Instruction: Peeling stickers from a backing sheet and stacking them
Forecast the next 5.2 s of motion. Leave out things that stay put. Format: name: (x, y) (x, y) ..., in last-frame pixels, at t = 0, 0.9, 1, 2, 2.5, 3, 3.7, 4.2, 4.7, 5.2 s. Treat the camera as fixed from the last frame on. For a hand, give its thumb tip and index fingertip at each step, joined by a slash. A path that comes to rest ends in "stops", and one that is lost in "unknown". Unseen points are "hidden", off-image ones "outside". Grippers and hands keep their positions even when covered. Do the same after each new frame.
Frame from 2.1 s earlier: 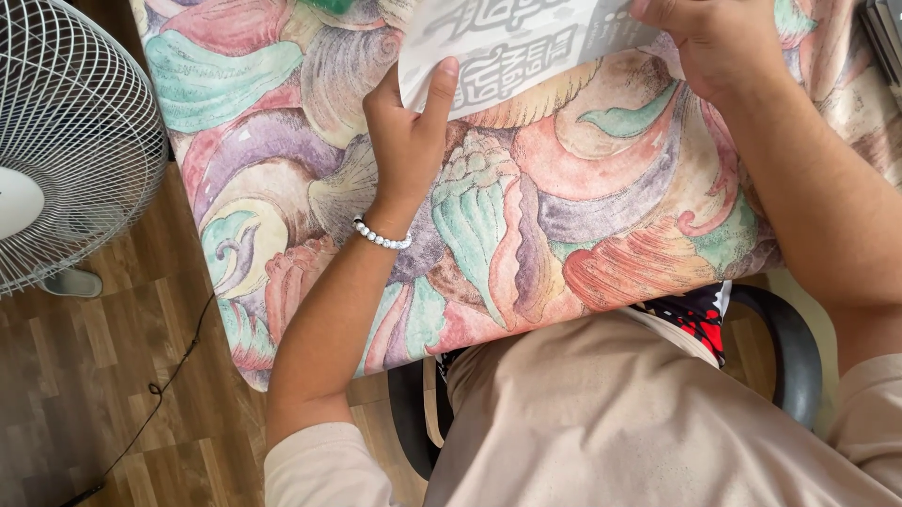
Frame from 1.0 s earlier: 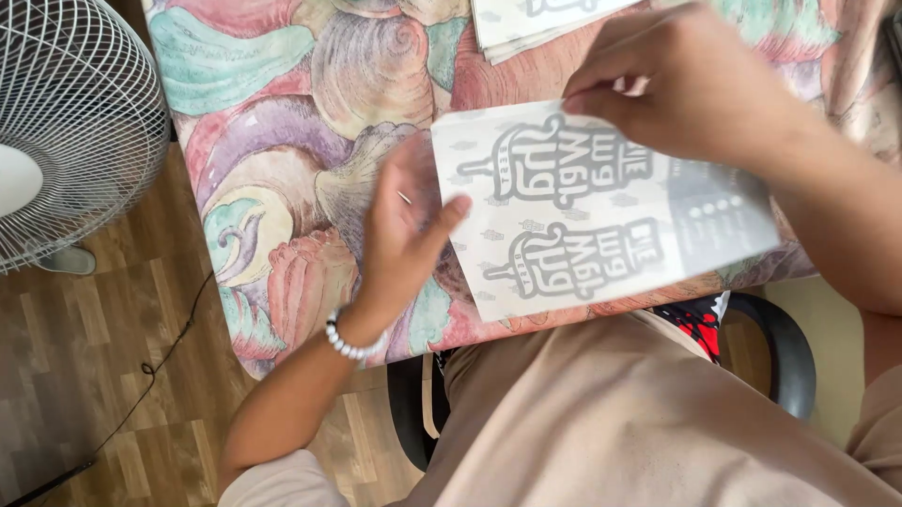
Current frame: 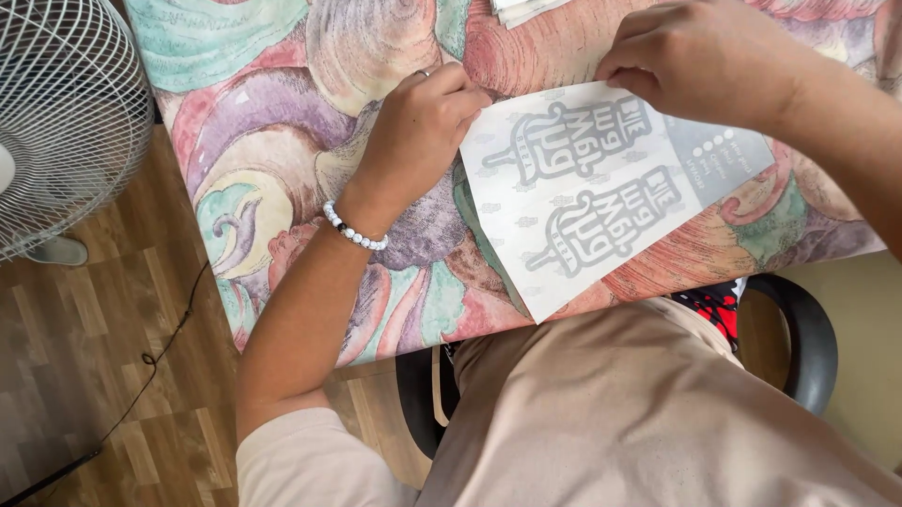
printed shawarma paper wrapper: (606, 183) (604, 194) (603, 194) (620, 185) (632, 184) (632, 185) (628, 186) (632, 186) (617, 191) (621, 183)
left hand: (466, 106)/(483, 109) (493, 111)/(485, 122) (491, 109)/(478, 125) (517, 155)/(534, 108) (520, 149)/(551, 99) (532, 149)/(552, 97) (527, 146)/(592, 93) (537, 147)/(576, 101) (534, 147)/(567, 101) (512, 148)/(547, 104)
right hand: (612, 72)/(607, 80) (641, 96)/(571, 102) (640, 95)/(558, 103) (664, 76)/(614, 75) unknown

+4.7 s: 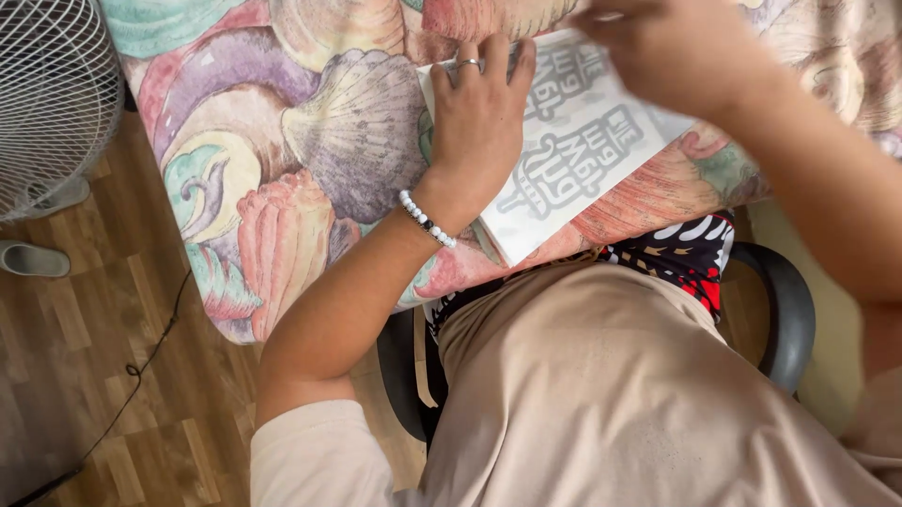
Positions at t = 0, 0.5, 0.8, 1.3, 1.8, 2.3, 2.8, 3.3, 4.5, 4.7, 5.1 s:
printed shawarma paper wrapper: (578, 134) (583, 130) (579, 139) (590, 129) (705, 57) (664, 20) (625, 49) (593, 80) (639, 74) (628, 78) (625, 77)
left hand: (494, 94)/(521, 43) (473, 95)/(502, 47) (473, 91)/(499, 43) (553, 100)/(540, 31) (575, 52)/(575, 38) (540, 77)/(532, 81) (495, 68)/(473, 21) (472, 68)/(481, 56) (509, 152)/(520, 146) stops
right hand: (619, 29)/(574, 21) (690, 31)/(684, 43) (536, 53)/(530, 52) (692, 14)/(652, 24) (811, 40)/outside (733, 19)/(746, 41) unknown

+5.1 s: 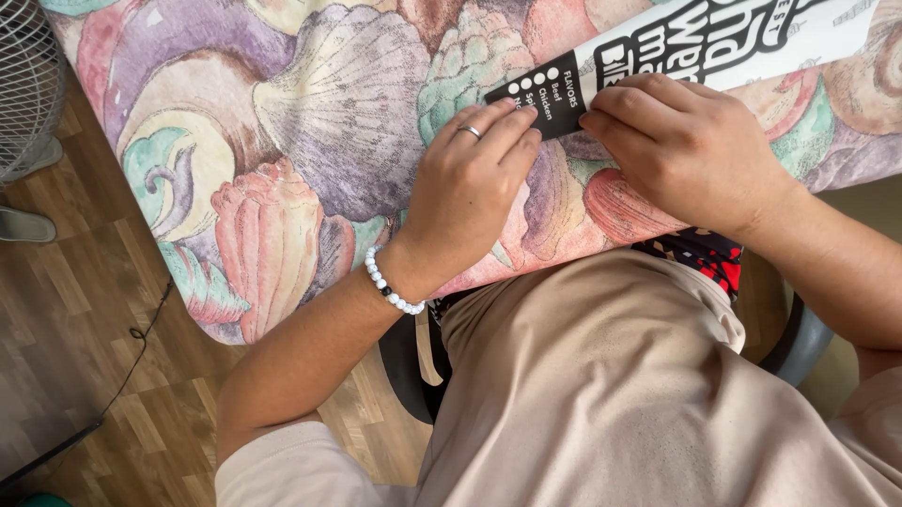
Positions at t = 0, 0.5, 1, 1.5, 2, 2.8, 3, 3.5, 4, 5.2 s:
printed shawarma paper wrapper: (676, 49) (680, 42) (676, 52) (675, 57) (672, 58) (659, 61) (674, 57) (676, 50) (672, 57) (692, 54)
left hand: (523, 142)/(535, 133) (512, 143)/(527, 152) (511, 141)/(522, 153) (515, 144)/(526, 151) (519, 142)/(533, 141) (520, 149)/(534, 140) (528, 145)/(540, 140) (517, 150)/(602, 118) (561, 130)/(575, 144) (579, 117)/(599, 104)
right hand: (606, 116)/(593, 121) (660, 107)/(640, 106) (691, 97)/(673, 99) (734, 84)/(708, 88) (712, 75)/(693, 76) unknown

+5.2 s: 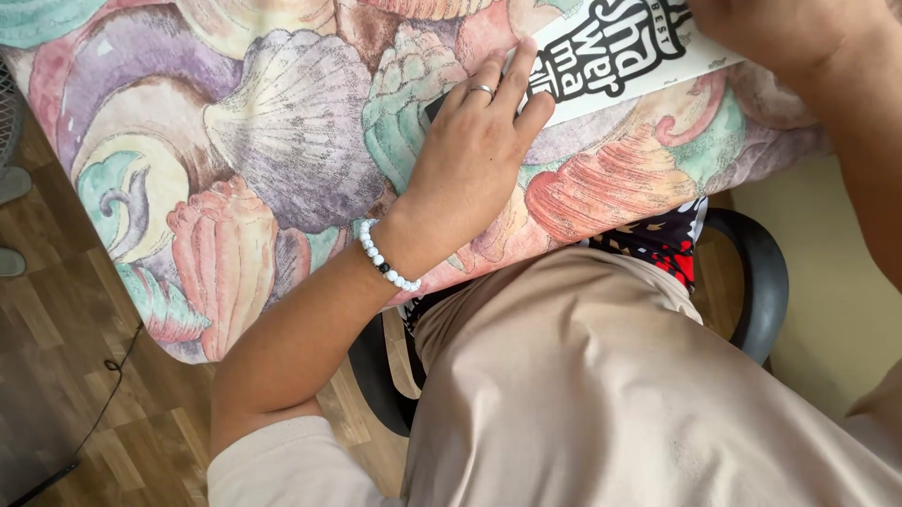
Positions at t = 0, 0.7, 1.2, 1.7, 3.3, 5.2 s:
printed shawarma paper wrapper: (606, 59) (601, 49) (607, 45) (582, 52) outside outside
left hand: (513, 122)/(531, 109) (456, 137)/(479, 120) (447, 143)/(495, 115) (441, 160)/(522, 121) outside outside

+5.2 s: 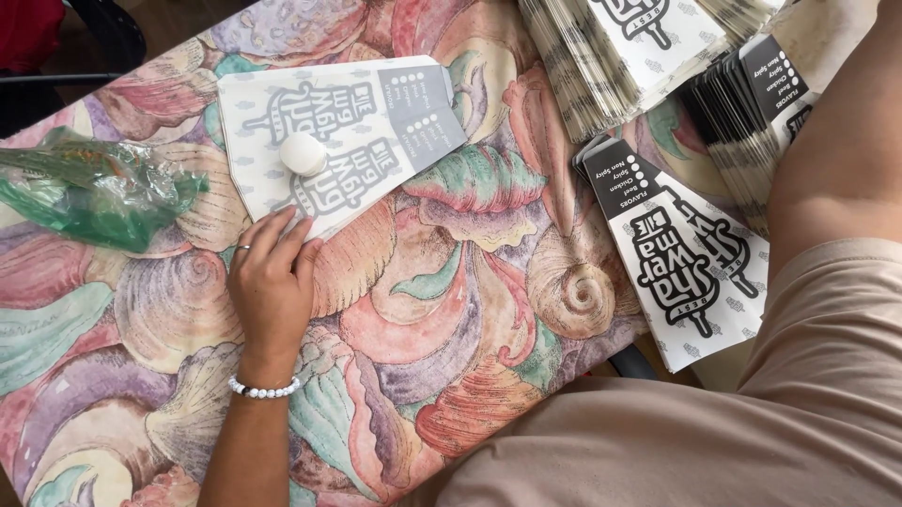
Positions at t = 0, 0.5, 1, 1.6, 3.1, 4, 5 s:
printed shawarma paper wrapper: (342, 137) (342, 137) (338, 125) (330, 117) (339, 117) (324, 84) (286, 213)
left hand: (318, 235)/(310, 220) (298, 226)/(301, 220) (285, 222)/(274, 214) (285, 228)/(274, 226) (265, 209)/(248, 203) (177, 162)/(186, 197) (207, 286)/(193, 260)

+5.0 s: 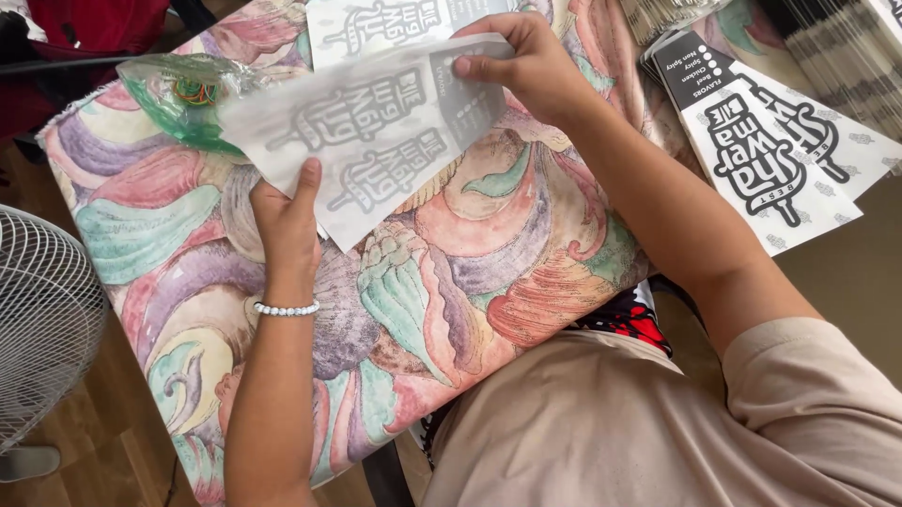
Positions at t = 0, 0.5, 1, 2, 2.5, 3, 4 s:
printed shawarma paper wrapper: (369, 130) (378, 108) (390, 119) (389, 121) (402, 133) (398, 118) (401, 121)
left hand: (314, 160)/(301, 142) (327, 163)/(312, 144) (334, 169)/(327, 152) (338, 165)/(331, 156) (344, 167)/(342, 161) (342, 166)/(335, 151) (340, 168)/(332, 154)
right hand: (457, 67)/(452, 41) (478, 72)/(482, 16) (478, 77)/(490, 37) (481, 76)/(489, 42) (492, 79)/(502, 58) (484, 79)/(489, 52) (477, 91)/(478, 66)

